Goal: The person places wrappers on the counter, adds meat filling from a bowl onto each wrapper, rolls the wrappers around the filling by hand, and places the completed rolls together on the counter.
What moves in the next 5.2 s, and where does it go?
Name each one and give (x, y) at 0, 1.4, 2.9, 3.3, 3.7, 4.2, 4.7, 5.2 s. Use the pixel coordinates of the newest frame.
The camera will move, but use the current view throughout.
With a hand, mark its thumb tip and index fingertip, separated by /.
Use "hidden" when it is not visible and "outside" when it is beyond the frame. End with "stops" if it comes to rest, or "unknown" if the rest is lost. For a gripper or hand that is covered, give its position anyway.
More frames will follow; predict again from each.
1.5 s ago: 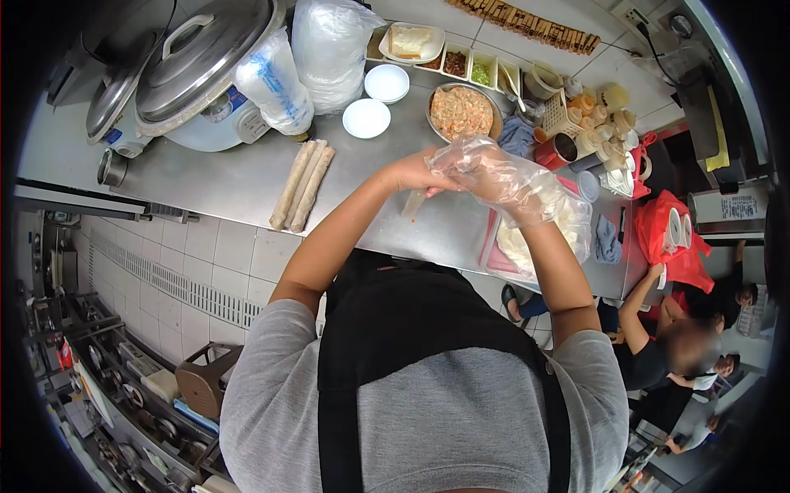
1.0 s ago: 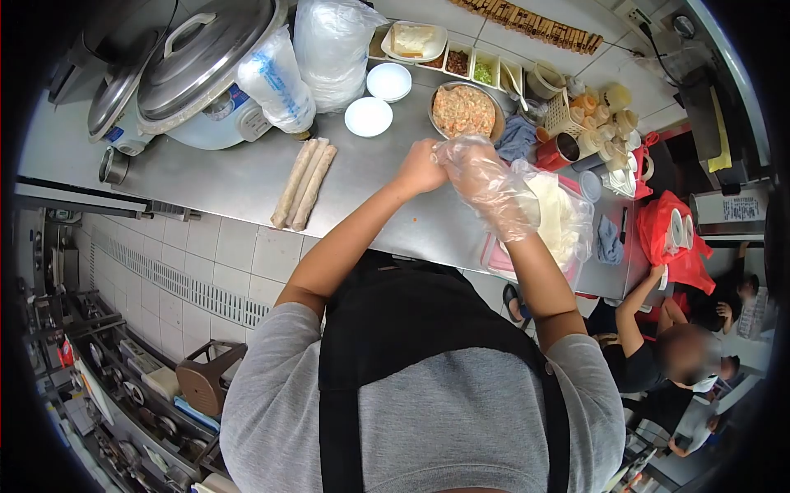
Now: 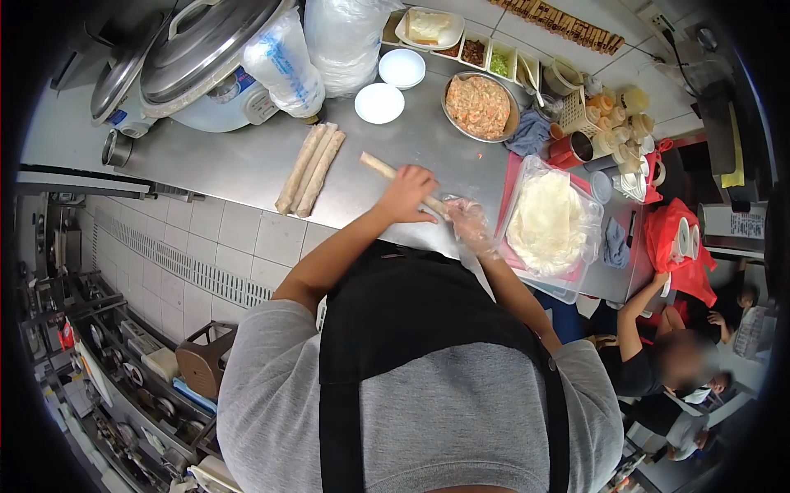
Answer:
long filled spring roll: (405, 184) (362, 144) (312, 168) stops
thin round white wrapper: hidden hidden hidden hidden hidden hidden (562, 229) (551, 196)
left hand: (433, 212)/(438, 186) (350, 100)/(341, 101) (309, 214)/(279, 214) (301, 219)/(267, 223) (293, 217)/(257, 218) (464, 176)/(470, 138) (537, 218)/(556, 220) (559, 152)/(578, 120)
right hand: (446, 210)/(446, 211) (381, 164)/(374, 159) (346, 130)/(337, 107) (338, 121)/(328, 101) (345, 125)/(340, 99) (555, 190)/(572, 167) (586, 287)/(603, 278) (586, 213)/(613, 194)

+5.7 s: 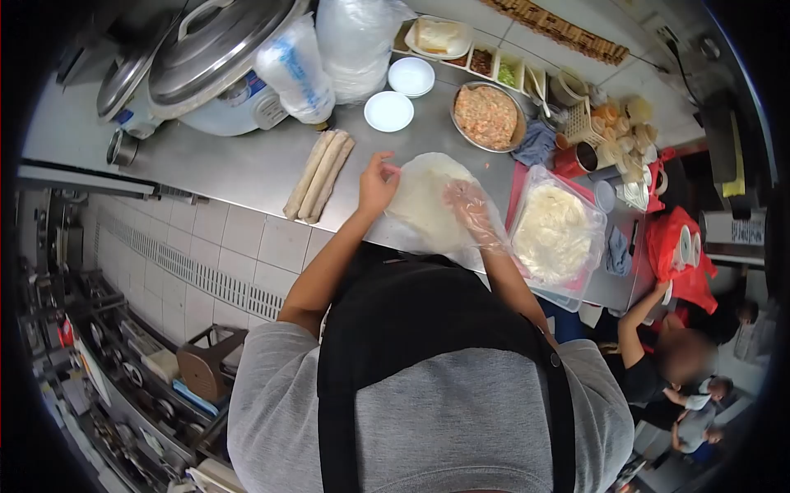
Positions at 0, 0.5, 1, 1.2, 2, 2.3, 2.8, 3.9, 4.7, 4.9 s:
thin round white wrapper: (432, 202) (431, 217) (434, 208) (442, 209) (428, 204) (423, 206) (412, 199) (423, 205) stops
thin round white wrapper: (436, 200) (453, 203) (545, 243) (557, 237) (544, 233) stops
portion of pink meat filling: hidden hidden hidden hidden hidden (491, 128) (503, 136) (406, 202) (400, 206) (402, 207)
left hand: (400, 175)/(392, 155) (444, 180)/(413, 162) (403, 190)/(401, 166) (417, 189)/(426, 165) (440, 213)/(443, 193) (400, 175)/(397, 163) (454, 228)/(456, 206) (380, 211)/(375, 183) (395, 217)/(387, 178) (398, 219)/(395, 175)
right hand: (446, 187)/(451, 185) (435, 207)/(442, 203) (608, 252)/(605, 240) (609, 247)/(612, 250) (465, 141)/(476, 130) (472, 146)/(481, 132) (482, 151)/(493, 127) (410, 191)/(402, 163) (399, 207)/(400, 187) (405, 222)/(404, 180)

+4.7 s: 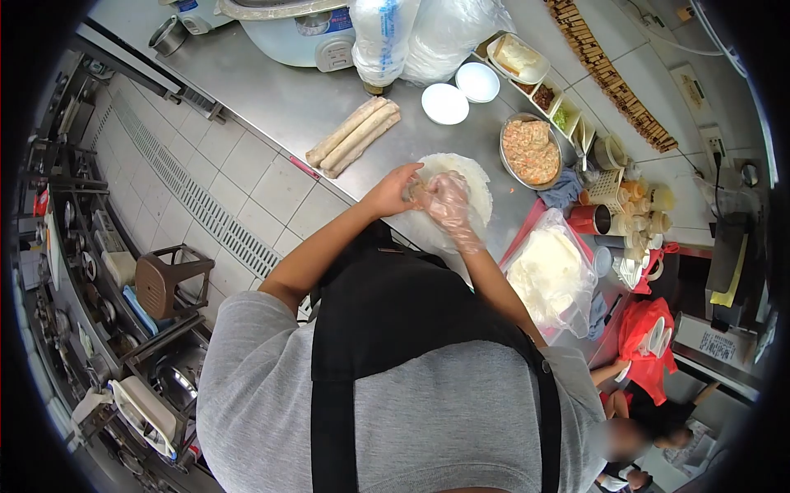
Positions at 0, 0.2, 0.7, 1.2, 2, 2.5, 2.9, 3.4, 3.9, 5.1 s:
portion of pink meat filling: (423, 195) (424, 196) (426, 198) (422, 195) (429, 198) (423, 193) (423, 193) (432, 199) (428, 195) (438, 203)
left hand: (414, 204)/(422, 163) (416, 207)/(431, 164) (415, 206)/(434, 165) (402, 192)/(401, 156) (416, 205)/(436, 167) (412, 196)/(423, 161) (417, 198)/(433, 158) (414, 201)/(436, 163) (414, 195)/(427, 159) (413, 177)/(410, 154)
right hand: (422, 195)/(430, 177) (421, 212)/(437, 172) (429, 209)/(445, 174) (419, 200)/(440, 162) (426, 210)/(446, 172) (417, 196)/(432, 164) (416, 203)/(437, 165) (438, 213)/(457, 177) (422, 197)/(446, 161) (453, 220)/(474, 180)

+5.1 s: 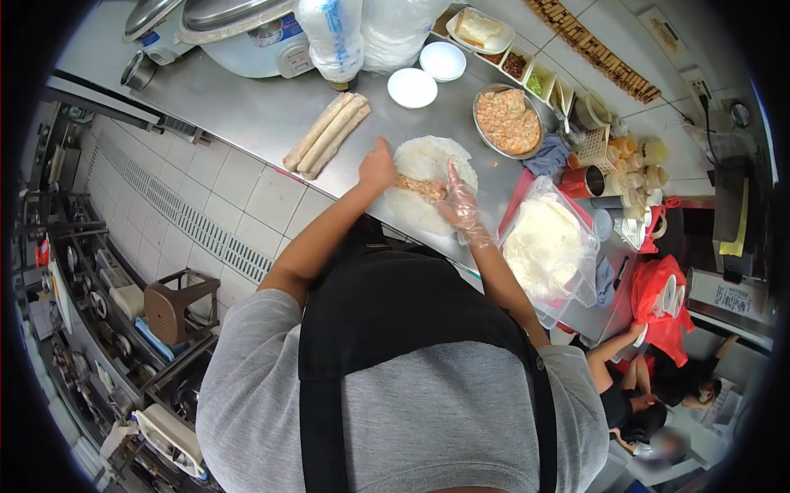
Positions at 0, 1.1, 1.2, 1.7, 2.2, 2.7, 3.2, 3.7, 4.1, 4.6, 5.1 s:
portion of pink meat filling: (420, 187) (404, 180) (400, 179) (388, 175) (395, 181) stops
left hand: (391, 166)/(384, 143) (391, 179)/(396, 163) (386, 176)/(393, 161) (369, 172)/(375, 139) (375, 182)/(389, 147) stops
right hand: (438, 202)/(453, 159) (403, 181)/(414, 144) (404, 182)/(411, 145) (375, 177)/(389, 133) (397, 197)/(411, 156) (415, 197)/(429, 157) (383, 182)/(399, 141) (409, 195)/(416, 154) (429, 201)/(438, 164) (419, 197)/(432, 160) (399, 189)/(408, 152)

